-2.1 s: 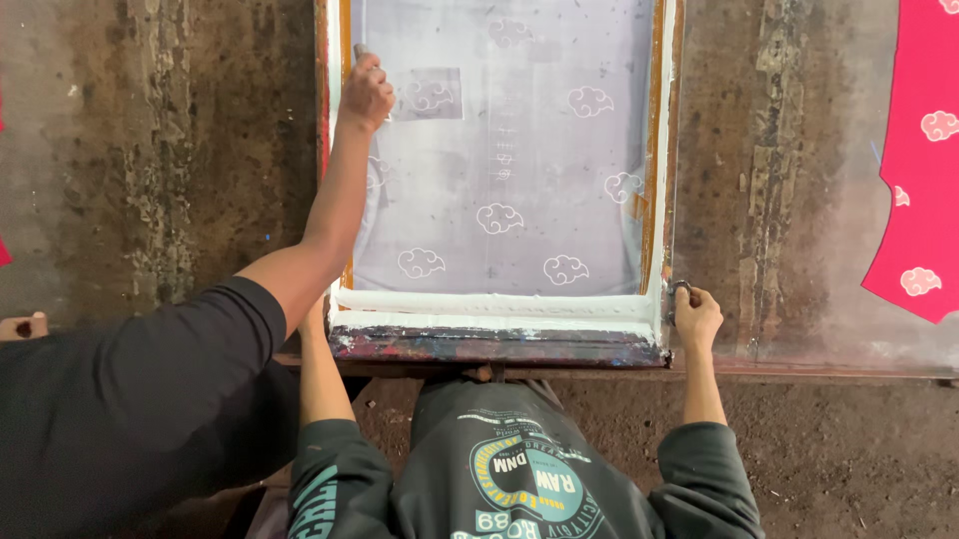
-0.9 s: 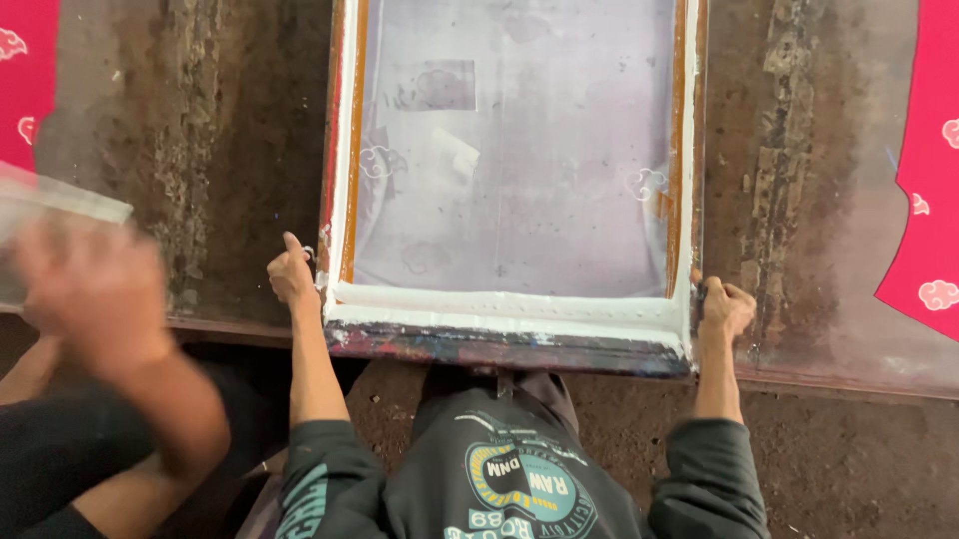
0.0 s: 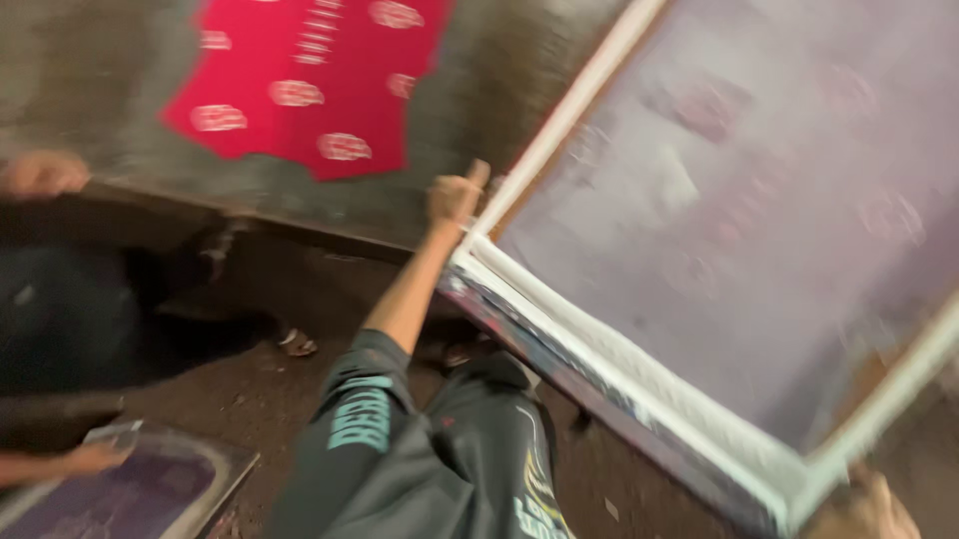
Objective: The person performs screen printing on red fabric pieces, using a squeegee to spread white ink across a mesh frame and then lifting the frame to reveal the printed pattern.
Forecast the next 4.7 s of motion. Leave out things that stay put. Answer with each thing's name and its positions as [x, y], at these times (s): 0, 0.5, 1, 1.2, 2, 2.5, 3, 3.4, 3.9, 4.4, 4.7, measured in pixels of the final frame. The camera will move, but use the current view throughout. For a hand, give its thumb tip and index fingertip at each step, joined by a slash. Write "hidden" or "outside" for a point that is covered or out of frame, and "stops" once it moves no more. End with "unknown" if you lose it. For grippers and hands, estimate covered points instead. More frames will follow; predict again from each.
wooden mesh printing frame: [742, 225] [694, 285] [636, 276] [629, 283] [690, 223] stops
long paint-stained squeegee: [607, 401] [605, 434] [600, 412] [590, 400] [594, 397] [622, 375] [626, 362] [771, 175] outside [857, 46] outside
left hand: [478, 161]/[467, 194] [456, 149]/[454, 190] [439, 161]/[439, 200] [447, 157]/[445, 196] [468, 305]/[455, 310] [494, 291]/[492, 270] [502, 269]/[499, 254] [640, 74]/[630, 53] outside outside outside
right hand: [834, 418]/[829, 415] outside [902, 503]/[888, 517] [862, 475]/[856, 505] [735, 532]/[753, 502] [774, 502]/[782, 484] [789, 469]/[799, 463] [953, 275]/outside outside outside outside

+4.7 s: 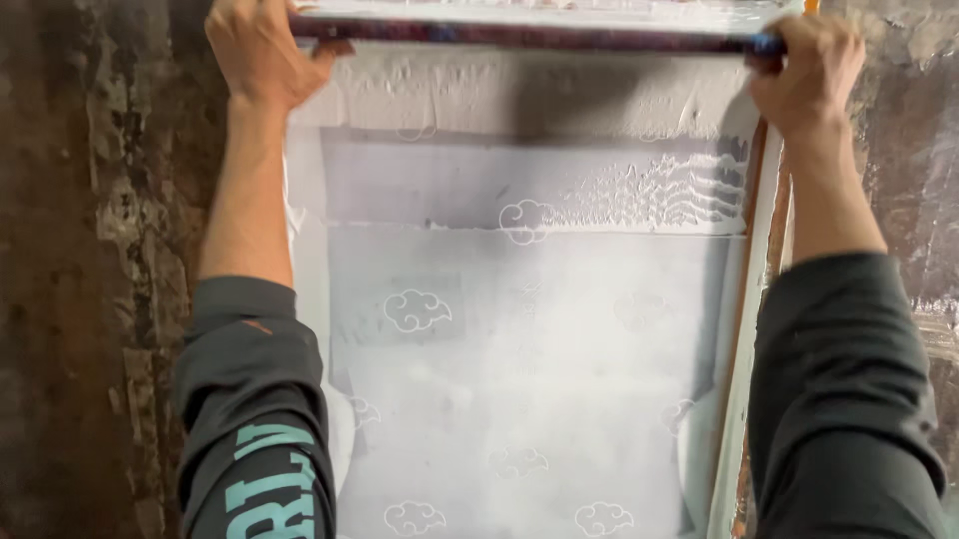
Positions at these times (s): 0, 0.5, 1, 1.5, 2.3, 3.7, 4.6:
wooden mesh printing frame: [532, 284] [532, 284] [532, 284] [532, 284] [532, 284] [510, 283] [490, 286]
long paint-stained squeegee: [539, 34] [519, 521] [530, 201] [537, 126] [518, 508] outside outside
left hand: [342, 45]/[296, 32] [361, 537]/[327, 517] [343, 216]/[295, 210] unknown
right hand: [773, 62]/[771, 61] [716, 525]/[707, 512] [732, 215]/[750, 221] [767, 145]/[759, 144] outside outside outside

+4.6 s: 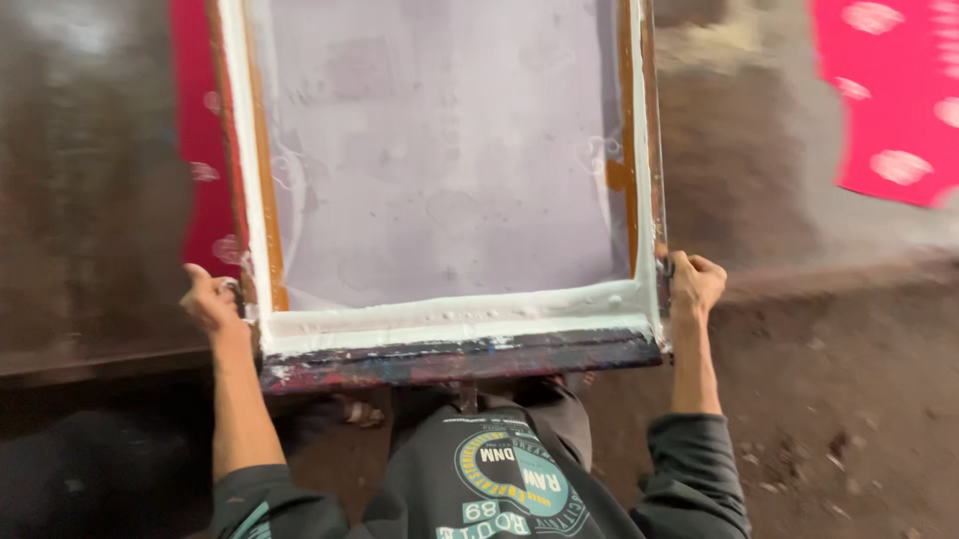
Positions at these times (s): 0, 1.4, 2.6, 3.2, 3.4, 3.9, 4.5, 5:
wooden mesh printing frame: [447, 157] [497, 227] [486, 182] stops
long paint-stained squeegee: [465, 361] [475, 371] [464, 358] [471, 345] [471, 342] [459, 103] outside outside
left hand: [193, 272]/[231, 295] [155, 276]/[204, 293] [301, 385]/[281, 377] [305, 366]/[288, 358] [303, 359]/[285, 354] [289, 93]/[260, 80] outside outside
right hand: [676, 262]/[674, 280] [723, 265]/[714, 277] [631, 371]/[616, 341] [635, 336]/[630, 333] [636, 328]/[627, 323] [624, 78]/[623, 69] outside outside

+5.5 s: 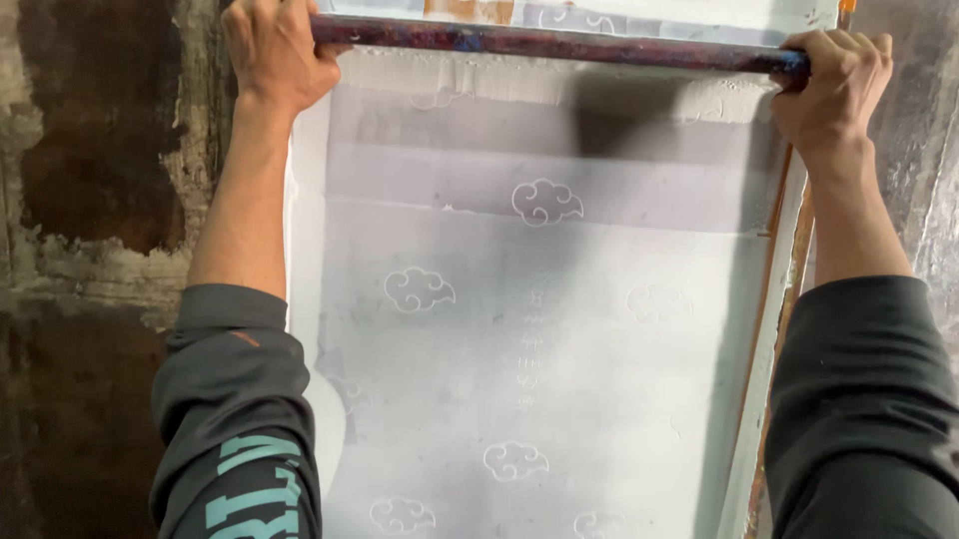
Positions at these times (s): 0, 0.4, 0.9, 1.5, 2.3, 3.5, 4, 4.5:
wooden mesh printing frame: [539, 277] [539, 277] [539, 277] [539, 277] [539, 277] [462, 234] [429, 226] [436, 200]
long paint-stained squeegee: [557, 45] [551, 137] [535, 296] [509, 480] [497, 534] outside [526, 530] [484, 515]
left hand: [321, 40]/[297, 8] [316, 129]/[309, 119] [313, 330]/[311, 323] outside outside unknown
right hand: [815, 68]/[800, 75] [782, 152]/[781, 165] [756, 344]/[743, 341] outside outside [700, 506]/[696, 508] [683, 479]/[682, 472] [727, 524]/[718, 515]

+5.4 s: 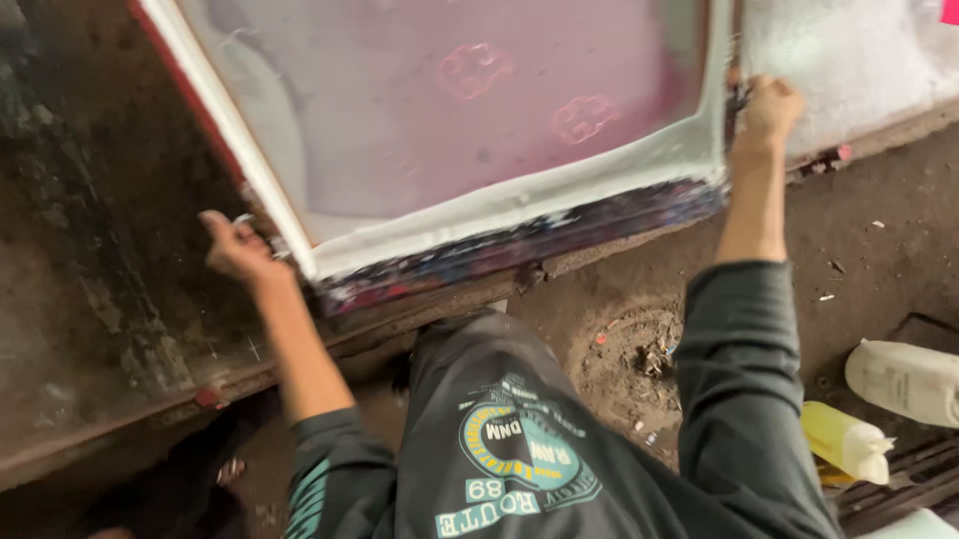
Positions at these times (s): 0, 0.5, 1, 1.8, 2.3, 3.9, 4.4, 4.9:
wooden mesh printing frame: [465, 105] [491, 158] [485, 130] [459, 124] stops
long paint-stained squeegee: [524, 247] [541, 262] [536, 263] [527, 234] [522, 228] outside outside outside
left hand: [202, 211]/[235, 240] [281, 242]/[304, 270] [305, 241]/[316, 255] [408, 291]/[394, 274] [410, 269]/[390, 271] outside outside unknown
right hand: [753, 81]/[740, 75] [704, 112]/[703, 124] [689, 117]/[696, 132] [677, 193]/[667, 181] [664, 167]/[662, 172] outside outside outside

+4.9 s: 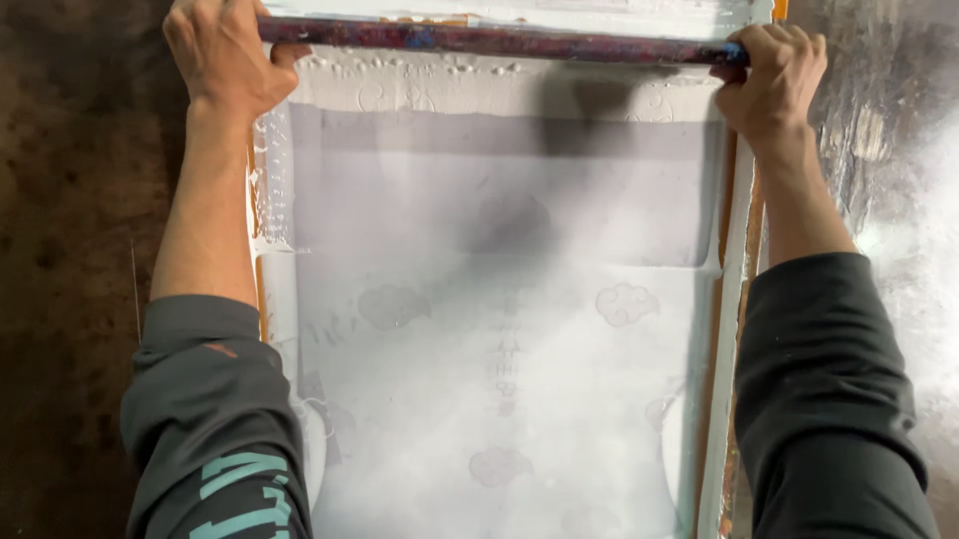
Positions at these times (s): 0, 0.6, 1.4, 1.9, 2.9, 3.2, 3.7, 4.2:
wooden mesh printing frame: [502, 284] [502, 284] [502, 284] [502, 284] [502, 284] [506, 470] [499, 469] [496, 468]
long paint-stained squeegee: [502, 40] [501, 228] [497, 504] outside outside stops
right hand: [746, 55]/[743, 59] [720, 246]/[713, 245] outside outside outside outside/[747, 538] stops

